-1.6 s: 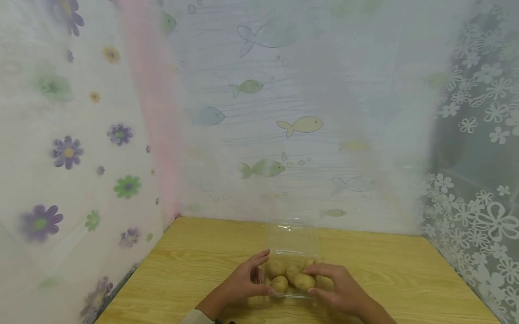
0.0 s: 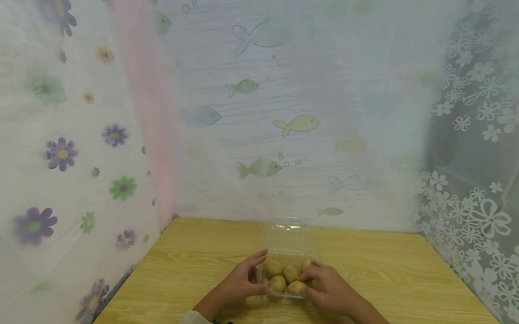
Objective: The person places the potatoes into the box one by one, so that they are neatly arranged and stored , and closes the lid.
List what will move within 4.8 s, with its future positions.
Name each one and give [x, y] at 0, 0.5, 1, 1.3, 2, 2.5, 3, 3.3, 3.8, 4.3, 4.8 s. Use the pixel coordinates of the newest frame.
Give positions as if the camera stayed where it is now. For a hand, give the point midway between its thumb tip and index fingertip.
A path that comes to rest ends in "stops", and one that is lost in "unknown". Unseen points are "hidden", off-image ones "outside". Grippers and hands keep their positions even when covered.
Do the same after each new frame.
clear plastic box with hinged lid: [289, 266] [289, 266] [289, 266] [289, 266] [289, 266] [288, 264] [288, 263] [288, 263] [289, 263] [289, 266] [293, 279]
left hand: [267, 269] [265, 265] [264, 263] [261, 256] [251, 235] [251, 232] [255, 229] [256, 229] [256, 232] [254, 237] [259, 251]
right hand: [296, 285] [294, 281] [295, 277] [303, 264] [314, 235] [317, 233] [318, 231] [321, 232] [323, 235] [325, 241] [326, 256]

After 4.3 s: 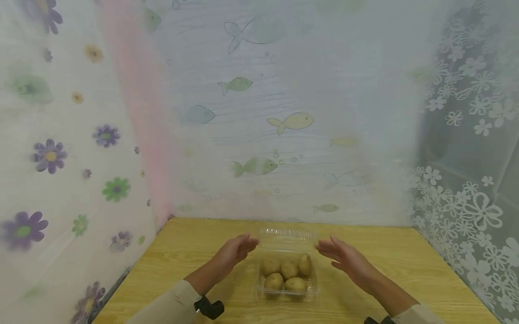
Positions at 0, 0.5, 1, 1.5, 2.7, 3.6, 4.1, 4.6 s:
clear plastic box with hinged lid: [287, 265] [292, 278] stops
left hand: [251, 237] [256, 251] [258, 261] [260, 269] [259, 299] stops
right hand: [322, 238] [323, 254] [321, 265] [319, 270] [322, 285] [321, 303] stops

